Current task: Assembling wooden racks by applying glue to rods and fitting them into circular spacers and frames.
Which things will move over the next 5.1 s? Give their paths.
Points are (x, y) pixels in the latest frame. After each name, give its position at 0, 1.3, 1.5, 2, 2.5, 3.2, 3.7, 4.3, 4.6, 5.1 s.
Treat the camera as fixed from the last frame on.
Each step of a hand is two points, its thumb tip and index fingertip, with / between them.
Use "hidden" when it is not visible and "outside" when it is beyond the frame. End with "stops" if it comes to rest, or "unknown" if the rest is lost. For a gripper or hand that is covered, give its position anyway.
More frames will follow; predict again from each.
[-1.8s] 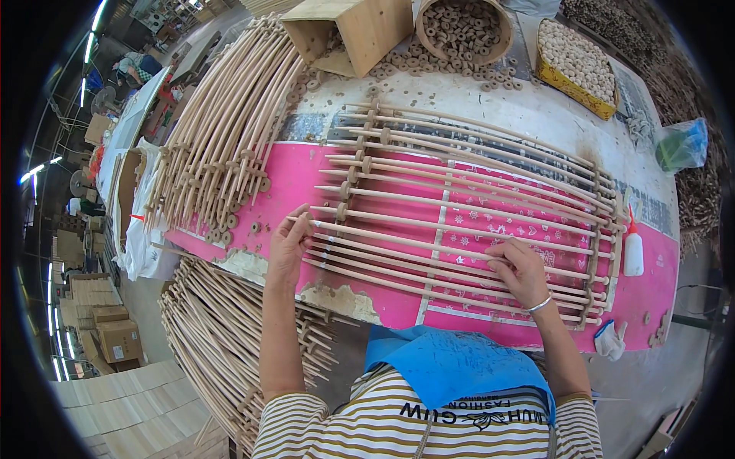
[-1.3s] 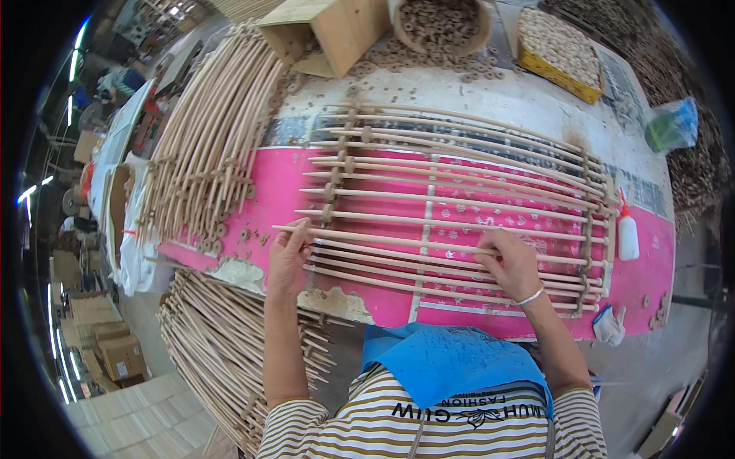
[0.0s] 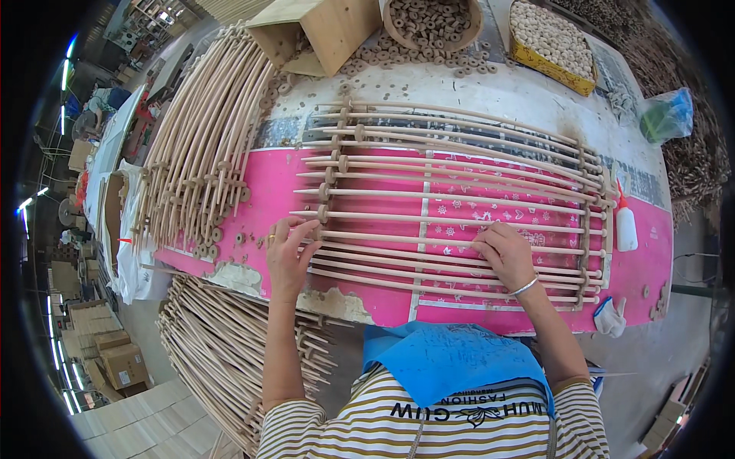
pointed wooden rod: (442, 242) (478, 245) (467, 239) (455, 196) (449, 195) (426, 194) stops
pointed wooden rod: (442, 259) (442, 259) (442, 259) (442, 259) (442, 259) (435, 256) (429, 248) (429, 246) (425, 236) (430, 244)
brown ring spacer: (317, 233) (313, 231) (326, 228) (325, 192) (327, 194) hidden hidden hidden hidden hidden
brown ring spacer: hidden hidden hidden hidden hidden hidden hidden hidden (249, 240) (280, 228)
left hand: (321, 244)/(314, 222) (278, 208)/(276, 191) (302, 201)/(300, 184) (320, 200)/(320, 184) (324, 201)/(325, 185) (242, 241)/(240, 230) (245, 246)/(235, 231) (234, 241)/(222, 232) (248, 243)/(239, 239) (261, 232)/(270, 226)
right hand: (477, 246)/(481, 243) (465, 244)/(470, 243) (479, 243)/(484, 237) (482, 208)/(482, 198) (481, 205)/(481, 199) (475, 264)/(475, 256) (481, 262)/(481, 257) stops

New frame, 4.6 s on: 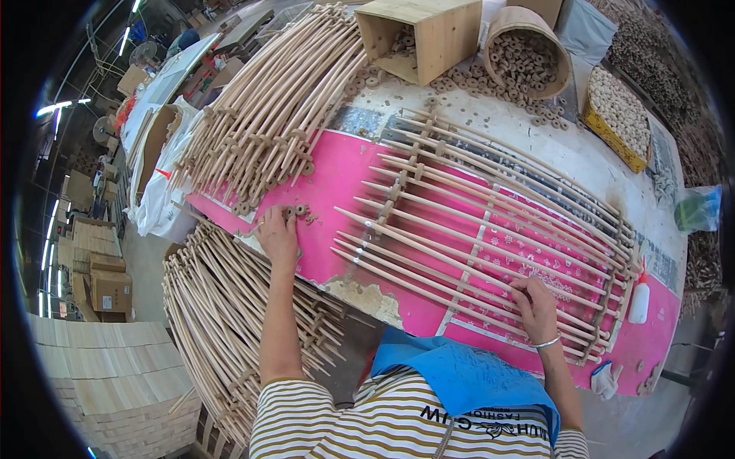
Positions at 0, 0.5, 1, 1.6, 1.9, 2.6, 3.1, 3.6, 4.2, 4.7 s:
pointed wooden rod: (465, 260) (468, 269) (461, 274) (466, 277) (469, 279) (480, 276) (500, 243) (490, 237) stops
brown ring spacer: (287, 213) (324, 211) (342, 224) (353, 234) (359, 237) (374, 230) (403, 199) stops
brown ring spacer: hidden hidden hidden hidden hidden hidden hidden hidden (293, 214) (320, 220)
left hand: (293, 215)/(285, 208) (315, 208)/(324, 205) (338, 222)/(345, 224) (351, 232)/(358, 234) (353, 235)/(357, 240) (362, 241)/(357, 215) (304, 212)/(298, 197) (286, 221)/(283, 202) (296, 219)/(290, 211) (311, 214)/(321, 217)
right hand: (515, 293)/(517, 287) (513, 295)/(516, 288) (509, 296)/(513, 288) (507, 292)/(510, 287) (506, 292)/(513, 287) (515, 287)/(520, 283) (529, 256)/(534, 252) (520, 291)/(527, 282) (507, 304)/(511, 297) (508, 302)/(512, 297)

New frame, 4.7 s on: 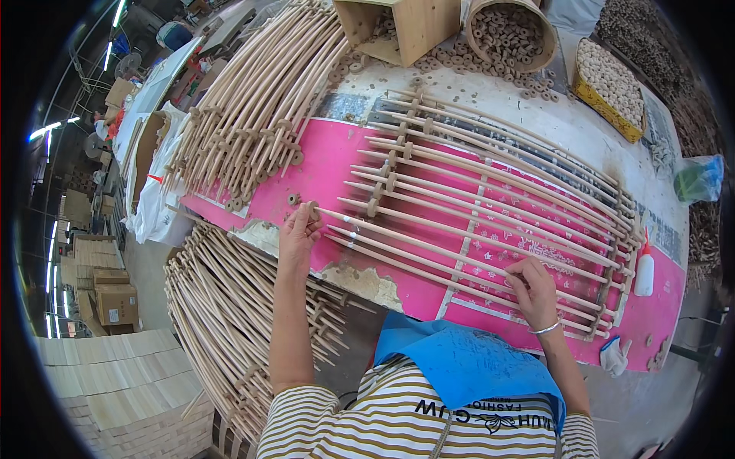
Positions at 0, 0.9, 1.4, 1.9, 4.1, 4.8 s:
pointed wooden rod: (459, 258) (454, 255) (466, 262) (475, 263) hidden hidden
pointed wooden rod: (461, 274) (461, 274) (461, 274) (461, 274) (454, 269) (478, 280)
brown ring spacer: (311, 209) (331, 215) (353, 225) (358, 227) hidden hidden
left hand: (301, 204)/(313, 205) (324, 209)/(332, 210) (337, 225)/(333, 222) (355, 239)/(352, 220) (317, 220)/(328, 221) (332, 231)/(339, 233)
right hand: (509, 278)/(512, 273) (497, 271)/(501, 265) (502, 277)/(508, 271) (505, 275)/(511, 271) (498, 287)/(501, 281) (498, 289)/(503, 286)

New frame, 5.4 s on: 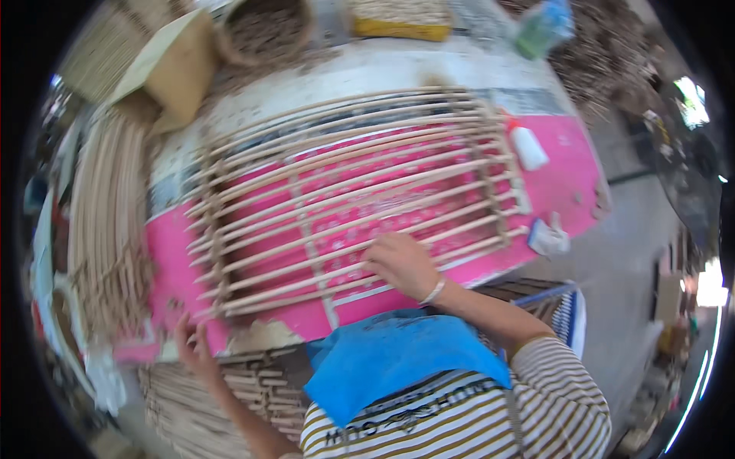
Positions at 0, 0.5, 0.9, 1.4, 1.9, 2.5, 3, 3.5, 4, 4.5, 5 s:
pointed wooden rod: (359, 267) (341, 269) (342, 268) (337, 227) stops
pointed wooden rod: (370, 280) (370, 280) (370, 280) (370, 280) (370, 280) (358, 275) (358, 277) (352, 273) (347, 274) (354, 270) (360, 264)
brown ring spacer: hidden (240, 297) (246, 292) (237, 251) (247, 244) stops
brown ring spacer: hidden hidden hidden hidden hidden (169, 312) (198, 304) (205, 301) (227, 305) (241, 300) (242, 293)
left hand: (201, 321)/(190, 309) (236, 313)/(222, 293) (241, 309)/(229, 291) (178, 309)/(168, 299) (177, 305)/(165, 297) (174, 312)/(163, 304) (195, 311)/(193, 300) (195, 308)/(198, 296) (218, 304)/(195, 297) (232, 300)/(203, 294) (249, 304)/(235, 289)
right hand: (369, 267)/(373, 260) (381, 259)/(384, 254) (381, 260)/(383, 253) (392, 217)/(394, 212) (393, 209)/(391, 200) (396, 273)/(392, 259) (397, 275)/(397, 268) (399, 272)/(399, 264) (389, 269)/(387, 259) (385, 264)/(386, 257) (386, 262)/(387, 256)

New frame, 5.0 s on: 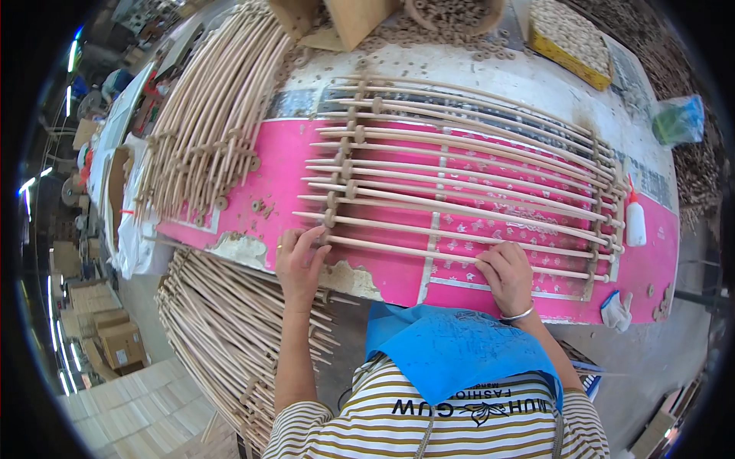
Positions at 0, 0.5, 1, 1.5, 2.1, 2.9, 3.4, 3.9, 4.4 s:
pointed wooden rod: (446, 256) (478, 259) (488, 252) (455, 257) (450, 258) (482, 245) stops
brown ring spacer: (324, 236) (325, 238) (320, 232) (321, 239) (312, 244) (324, 221) (324, 221) (324, 221) hidden
left hand: (326, 250)/(320, 230) (356, 252)/(353, 227) (374, 254)/(378, 230) (308, 245)/(300, 227) (308, 248)/(294, 230) (396, 260)/(400, 241) (398, 261)/(403, 242) (405, 257)/(409, 238) (408, 133)/(413, 125)
right hand: (479, 264)/(484, 259) (465, 264)/(469, 250) (464, 262)/(469, 257) (479, 266)/(482, 258) (482, 265)/(485, 257) (495, 180)/(498, 173) (542, 253)/(543, 244) (523, 280)/(522, 276) (565, 243)/(564, 234)

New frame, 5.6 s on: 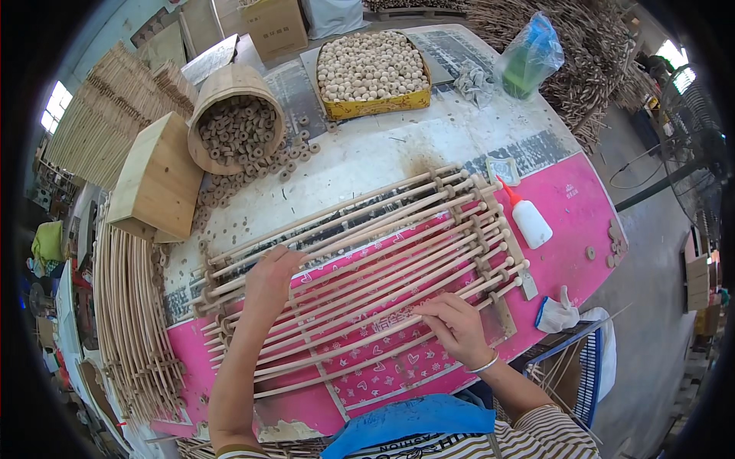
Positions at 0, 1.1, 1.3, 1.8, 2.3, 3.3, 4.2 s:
bunch of wooden rods with spacers: (356, 270) (356, 270) (356, 270) (361, 271) (359, 273) (100, 264) (121, 298)
small bunch of wooden rods with spacers: (333, 240) (330, 207) (322, 207) stops
left hand: (292, 268)/(299, 258) (277, 222)/(282, 207) (324, 266)/(329, 247) (339, 294)/(337, 279) (341, 291)/(334, 287) (104, 259)/(104, 252) (114, 282)/(113, 283)
right hand: (424, 318)/(419, 309) (485, 298)/(481, 292) (474, 303)/(469, 298) (466, 306)/(461, 301) (467, 307)/(462, 301) (450, 312)/(446, 309) (408, 316)/(402, 311)

